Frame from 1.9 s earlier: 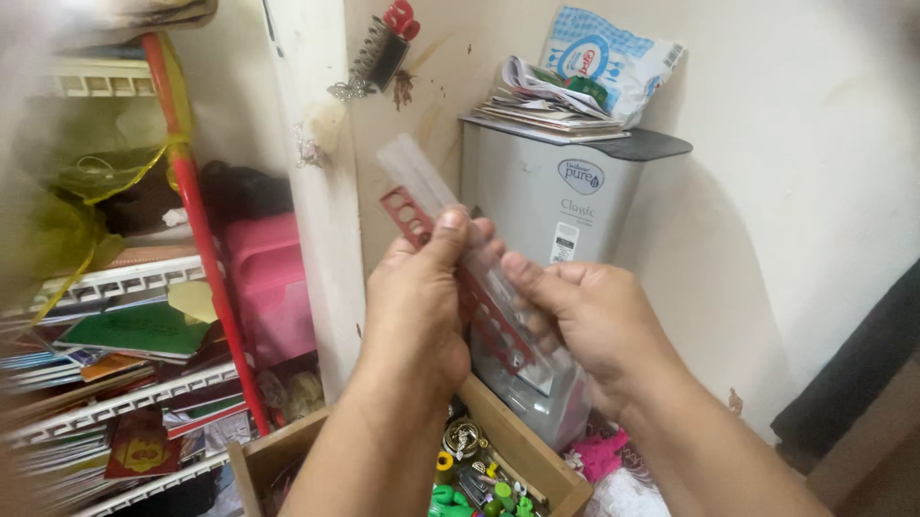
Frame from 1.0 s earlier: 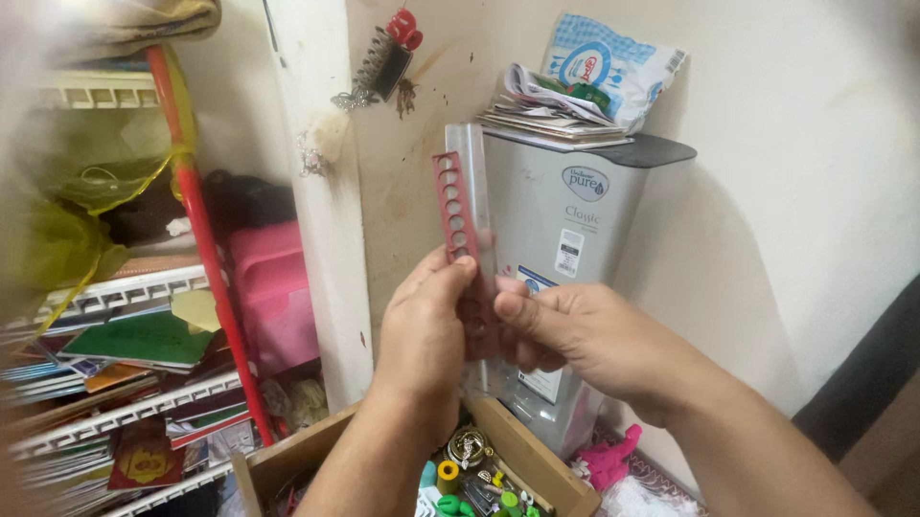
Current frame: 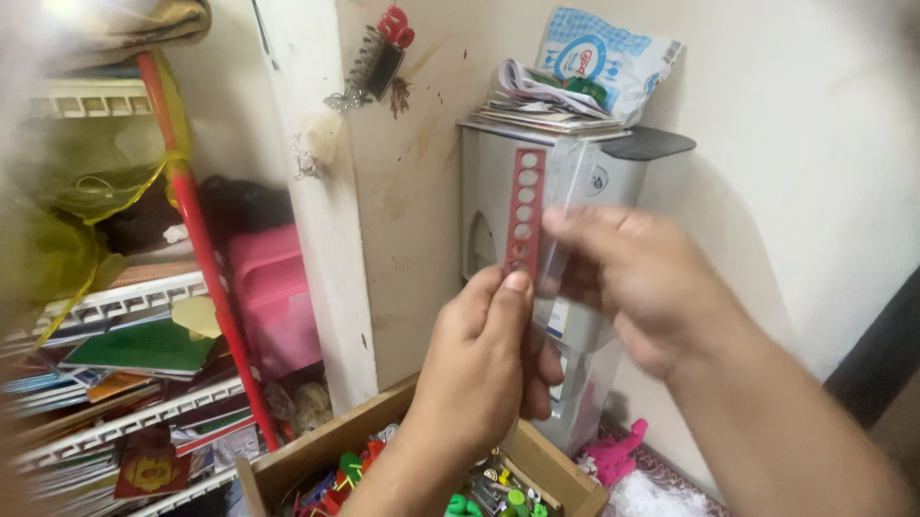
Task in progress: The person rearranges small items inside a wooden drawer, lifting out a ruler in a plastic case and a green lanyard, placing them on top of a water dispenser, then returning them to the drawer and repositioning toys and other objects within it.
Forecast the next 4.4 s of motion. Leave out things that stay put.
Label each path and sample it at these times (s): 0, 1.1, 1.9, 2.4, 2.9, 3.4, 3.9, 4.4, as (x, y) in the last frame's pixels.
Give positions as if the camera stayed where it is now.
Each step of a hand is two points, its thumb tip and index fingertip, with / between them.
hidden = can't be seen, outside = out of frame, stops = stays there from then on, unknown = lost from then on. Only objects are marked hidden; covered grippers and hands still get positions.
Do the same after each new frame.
clear rulers with red stencil ruler: (530, 261) (595, 226) (616, 254) (635, 246) (619, 244) (608, 253) (584, 285) (612, 273)
left hand: (520, 274)/(552, 294) (563, 293)/(561, 280) (579, 278)/(594, 295) (551, 325)/(557, 355) (486, 284)/(500, 345) (547, 293)/(571, 296) (554, 290)/(569, 307) (558, 292)/(564, 304)
right hand: (561, 206)/(541, 228) (601, 174)/(583, 188) (622, 194)/(610, 201) (658, 192)/(648, 195) (646, 180)/(627, 182) (616, 198)/(605, 210) (593, 210)/(569, 220) (626, 191)/(592, 202)

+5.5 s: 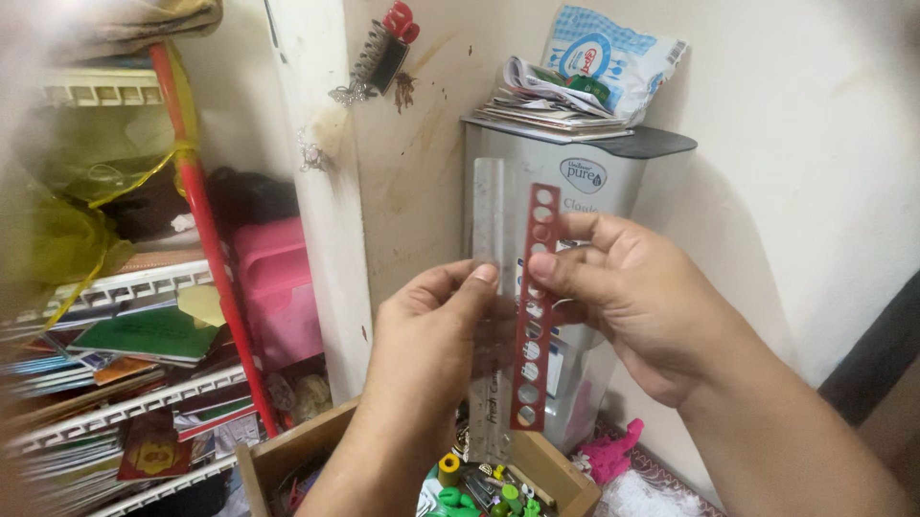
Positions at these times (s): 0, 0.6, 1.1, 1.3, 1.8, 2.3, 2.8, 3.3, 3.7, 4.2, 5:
clear rulers with red stencil ruler: (515, 309) (525, 316) (528, 315) (540, 318) (525, 322) (519, 322) (539, 285) (525, 294) (500, 336) (497, 468) outside
left hand: (485, 267)/(501, 271) (526, 284)/(541, 268) (535, 291)/(553, 273) (544, 299)/(559, 271) (534, 308)/(545, 282) (528, 318)/(514, 269) (517, 332)/(500, 276) (497, 327)/(487, 293) (459, 360)/(462, 340) (482, 485)/(465, 455) outside
right hand: (549, 255)/(538, 235) (538, 260)/(542, 247) (577, 227)/(543, 233) (609, 205)/(561, 220) (605, 213)/(540, 240) (620, 175)/(586, 185) (587, 201)/(594, 196) (576, 218)/(587, 217) (538, 291)/(549, 284) (515, 426)/(522, 419) (557, 465)/(560, 452)

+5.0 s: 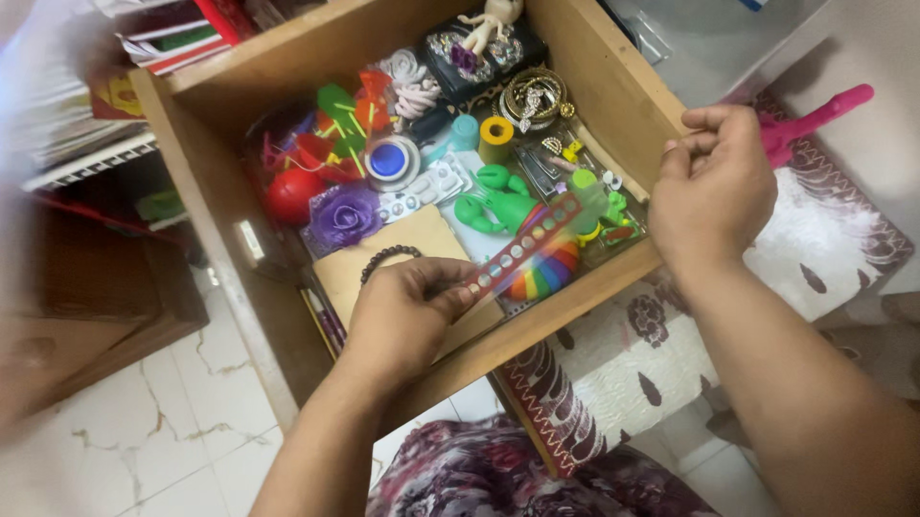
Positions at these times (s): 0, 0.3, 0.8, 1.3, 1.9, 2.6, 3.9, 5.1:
clear rulers with red stencil ruler: (503, 264) (521, 272) (506, 308) (504, 312) (507, 311) (507, 313) hidden (503, 315)
left hand: (473, 291)/(476, 277) (481, 301)/(480, 280) (466, 330)/(476, 313) (448, 337)/(477, 326) (431, 342)/(461, 335) (433, 345)/(458, 344) (505, 365)/(515, 305) (494, 376)/(459, 357)
right hand: (676, 150)/(694, 128) (675, 145)/(696, 124) (682, 151)/(694, 125) (673, 152)/(688, 131) (666, 149)/(682, 134) (667, 149)/(684, 133) (552, 291)/(582, 264) (540, 303)/(577, 258)

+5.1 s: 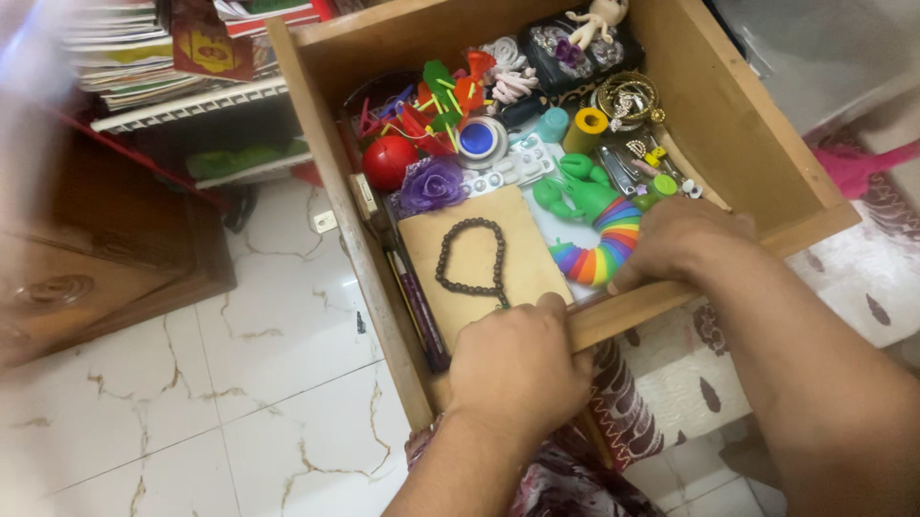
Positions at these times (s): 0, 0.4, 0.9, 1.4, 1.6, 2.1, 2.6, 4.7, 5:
left hand: (583, 354)/(546, 333) (591, 360)/(535, 335) (591, 360)/(528, 335) (591, 357)/(529, 333) (594, 355)/(539, 328) (676, 321)/(654, 273) outside unknown
right hand: (616, 296)/(653, 259) (611, 287)/(642, 275) (628, 256)/(647, 256) (626, 234)/(651, 227) (623, 231)/(647, 224) (656, 218)/(663, 209) outside unknown

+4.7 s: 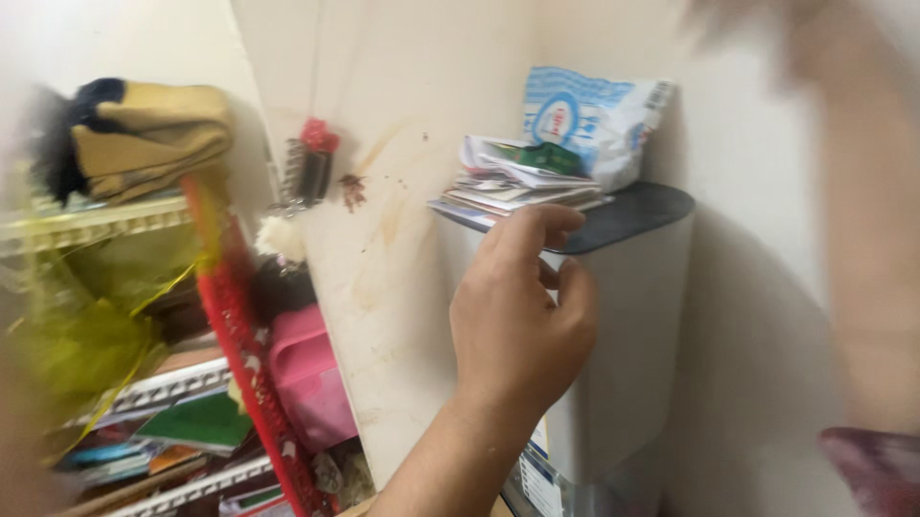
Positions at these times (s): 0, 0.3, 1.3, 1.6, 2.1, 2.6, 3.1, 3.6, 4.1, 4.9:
green lanyard: (546, 158) (543, 155) (611, 448) (517, 511) outside outside outside outside outside outside
left hand: (570, 261)/(571, 218) (516, 255)/(513, 214) (532, 384)/(538, 347) (413, 439)/(431, 424) outside (38, 506)/outside outside outside outside (29, 368)/(125, 335)
right hand: (633, 52)/(619, 32) (560, 163)/(569, 148) (547, 311)/(562, 373) (459, 447)/(480, 410) (380, 406)/(392, 420) (539, 435)/(543, 427) outside/(83, 500) outside/(6, 411) outside (111, 338)/(176, 294)

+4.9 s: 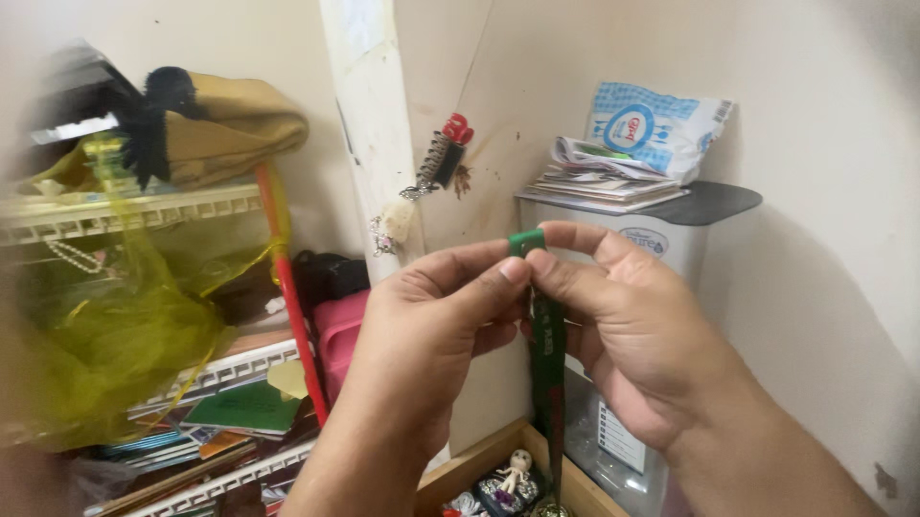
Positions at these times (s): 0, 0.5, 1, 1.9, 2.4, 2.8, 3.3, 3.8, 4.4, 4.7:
green lanyard: (548, 345) (581, 353) (588, 375) (562, 394) (590, 401) (593, 403) (622, 474) (610, 503) (646, 475) (633, 462)
left hand: (513, 266)/(522, 255) (525, 241)/(521, 231) (532, 284)/(514, 226) (478, 294)/(459, 254) (497, 310)/(505, 273) (499, 320)/(534, 284) (521, 345)/(552, 317) (553, 385)/(566, 355) (559, 387)/(586, 368) (545, 371)/(568, 361)
right hand: (544, 251)/(529, 233) (558, 271)/(530, 270) (546, 298)/(540, 325) (510, 329)/(495, 344) (531, 322)/(529, 343) (546, 322)/(529, 344) (538, 366)/(531, 360) (552, 430)/(546, 395) (597, 384)/(598, 396) (587, 357)/(589, 380)

